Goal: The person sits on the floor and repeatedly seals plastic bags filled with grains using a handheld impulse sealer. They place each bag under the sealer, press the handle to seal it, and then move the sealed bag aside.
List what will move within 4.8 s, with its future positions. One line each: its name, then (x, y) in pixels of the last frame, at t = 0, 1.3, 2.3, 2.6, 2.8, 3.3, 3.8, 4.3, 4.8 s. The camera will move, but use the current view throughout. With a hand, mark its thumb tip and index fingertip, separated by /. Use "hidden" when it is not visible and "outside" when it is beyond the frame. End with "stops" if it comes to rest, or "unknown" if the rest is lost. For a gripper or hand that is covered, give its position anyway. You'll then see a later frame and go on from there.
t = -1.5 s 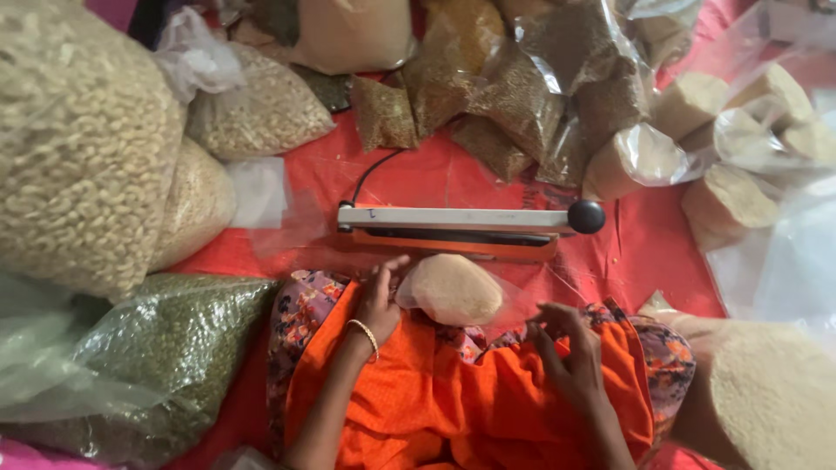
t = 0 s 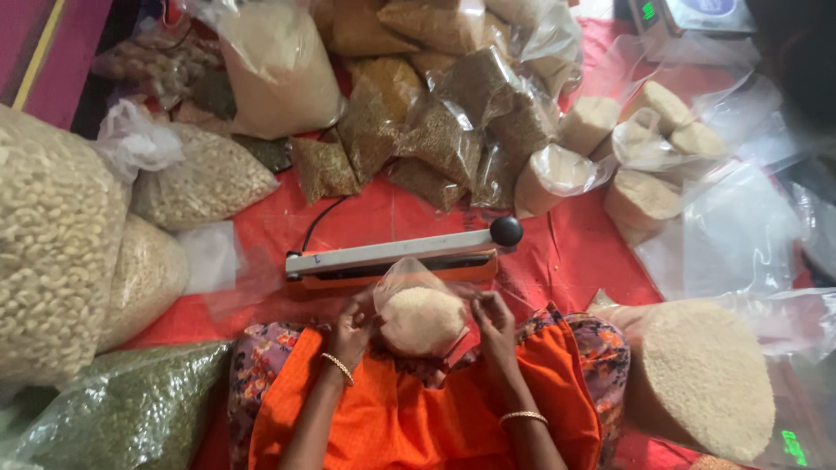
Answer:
orange impulse sealer with grey lever: (396, 255) (396, 255) (396, 255) (396, 255) (396, 255) (394, 266) (388, 267) stops
small clear bag of pale grain: (421, 317) (404, 336) (409, 335) (410, 333) (412, 331) (414, 329) (417, 334) (416, 328) (417, 319)
left hand: (385, 313)/(379, 296) (373, 311)/(378, 312) (362, 294)/(363, 306) (363, 288)/(365, 298) (363, 287)/(365, 299) (365, 286)/(365, 294) (361, 299)/(362, 301) (373, 312)/(358, 301) (435, 316)/(433, 293)
right hand: (475, 300)/(474, 300) (439, 306)/(433, 306) (457, 296)/(452, 303) (460, 285)/(455, 292) (463, 284)/(463, 288) (483, 237)/(484, 238) (482, 242)/(483, 241) (480, 246)/(482, 242) (471, 235)/(476, 232)

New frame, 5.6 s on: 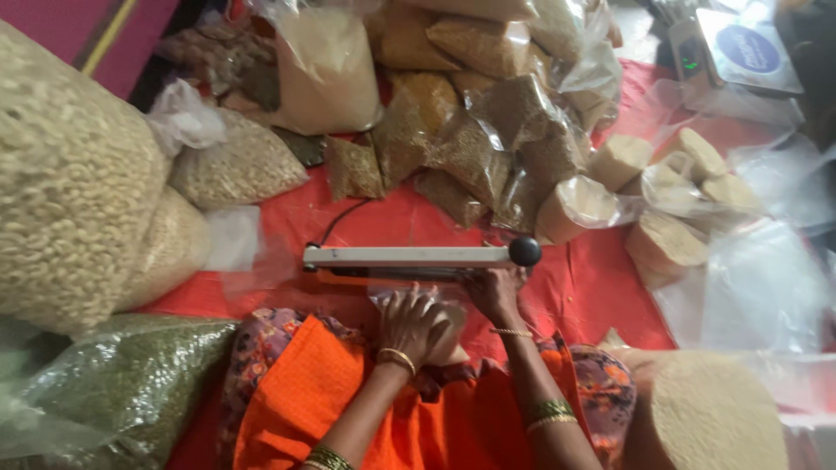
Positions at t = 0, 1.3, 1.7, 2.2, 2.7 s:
small clear bag of pale grain: (425, 324) (416, 327) (420, 320) (420, 324) (415, 337)
left hand: (446, 324)/(440, 301) (379, 300)/(363, 297) (386, 259)/(381, 256) (381, 261)/(375, 265) (320, 303)/(309, 291)
right hand: (453, 274)/(460, 273) (505, 246)/(508, 247) (497, 288)/(492, 288) (477, 288)/(471, 291) (462, 324)/(465, 327)

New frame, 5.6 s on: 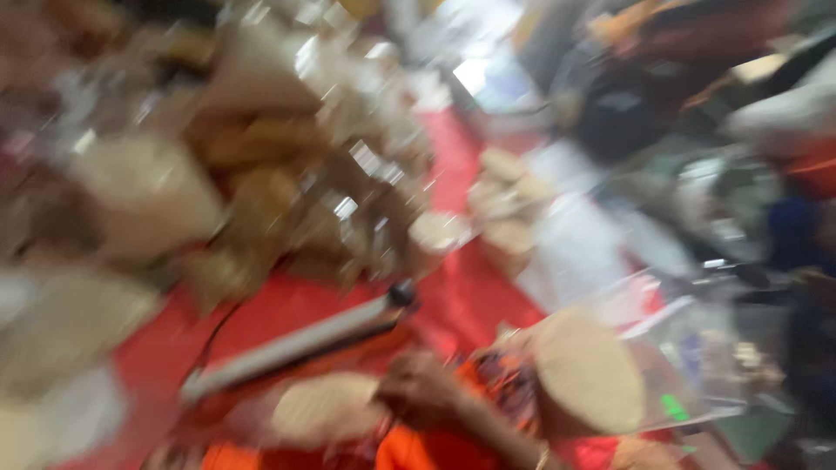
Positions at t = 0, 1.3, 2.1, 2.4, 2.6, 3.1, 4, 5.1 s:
small clear bag of pale grain: (327, 407) (353, 410) (346, 407) (347, 406) (351, 409) (353, 428) (349, 404) (349, 399)
left hand: (195, 448)/(184, 442) (288, 391)/(286, 405) (282, 373)/(289, 388) (282, 373)/(288, 387) (283, 374)/(289, 390) (282, 400)/(287, 402) (352, 400)/(347, 392) (376, 386)/(347, 368)
right hand: (389, 406)/(389, 398) (398, 350)/(391, 358) (385, 336)/(386, 342) (385, 330)/(388, 334) (409, 319)/(419, 308) (387, 315)/(388, 304) (381, 302)/(387, 295) (375, 348)/(366, 332)

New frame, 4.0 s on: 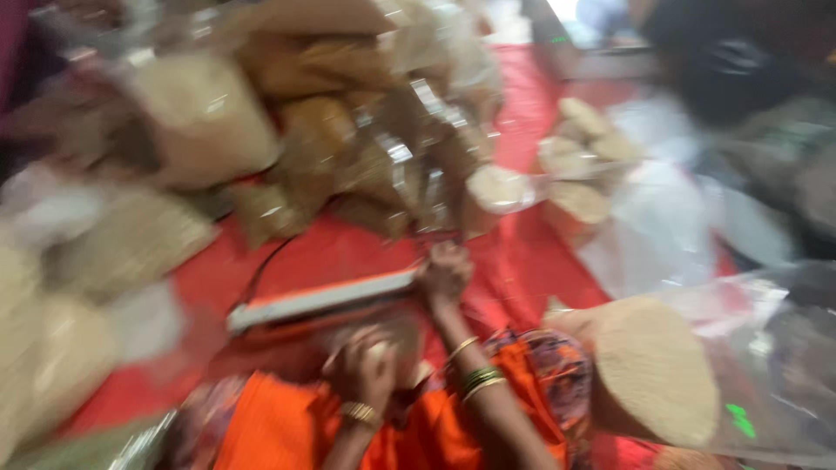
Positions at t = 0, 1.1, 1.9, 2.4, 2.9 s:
orange impulse sealer with grey lever: (333, 300) (350, 289) (345, 294) stops
left hand: (386, 350)/(381, 342) (411, 340)/(384, 318) (357, 338)/(332, 331) (314, 301)/(317, 305) (317, 302)/(313, 309)
right hand: (425, 257)/(432, 251) (414, 303)/(407, 285) (432, 263)/(434, 244) (474, 261)/(479, 235) (423, 303)/(434, 297)

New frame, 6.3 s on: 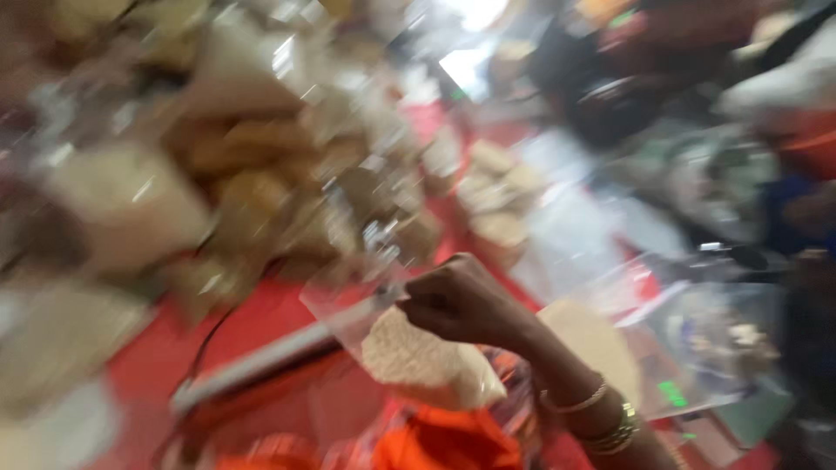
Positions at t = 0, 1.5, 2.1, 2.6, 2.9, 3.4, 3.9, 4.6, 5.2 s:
small clear bag of pale grain: (421, 358) (330, 406) (328, 409) (329, 409) (327, 414) (334, 414) (337, 406) (334, 405) (338, 418)
left hand: (201, 439)/(192, 441) (306, 403)/(302, 398) (282, 415)/(284, 408) (285, 404)/(283, 405) (265, 389)/(260, 396) (272, 399)/(264, 412) (275, 391)/(275, 405) (269, 382)/(273, 393) (271, 409)/(271, 411)
right hand: (410, 310)/(440, 309) (386, 390)/(380, 387) (381, 395)/(378, 386) (382, 376)/(378, 378) (384, 352)/(382, 357) (374, 357)/(374, 366) (376, 345)/(380, 355) (402, 316)/(412, 308) (381, 311)/(377, 298)

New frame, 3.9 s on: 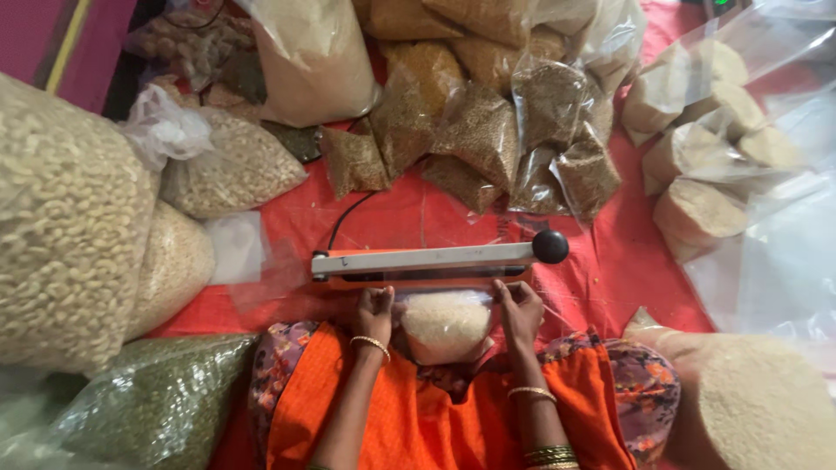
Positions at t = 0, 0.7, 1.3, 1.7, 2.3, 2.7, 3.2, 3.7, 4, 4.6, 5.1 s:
orange impulse sealer with grey lever: (430, 262) (430, 262) (413, 267) (406, 268) (401, 265) (420, 256) (420, 256) (425, 261) (421, 264) (423, 254) (420, 252)
left hand: (392, 282)/(388, 293) (390, 273)/(389, 283) (384, 295)/(382, 296) (376, 276)/(362, 273) (462, 321)/(452, 295) (468, 320)/(453, 291) (471, 318)/(452, 288) (452, 319)/(415, 291) (395, 293)/(372, 290) (394, 264)/(391, 262) (390, 255)/(384, 254)
right hand: (497, 279)/(497, 290) (551, 269)/(562, 263) (521, 251)/(523, 235) (514, 248)/(517, 235) (511, 240)/(516, 234) (553, 239)/(542, 232) (464, 288)/(461, 267) (529, 236)/(533, 223) (530, 236)/(529, 234) (561, 222)/(551, 210) (487, 282)/(495, 276)

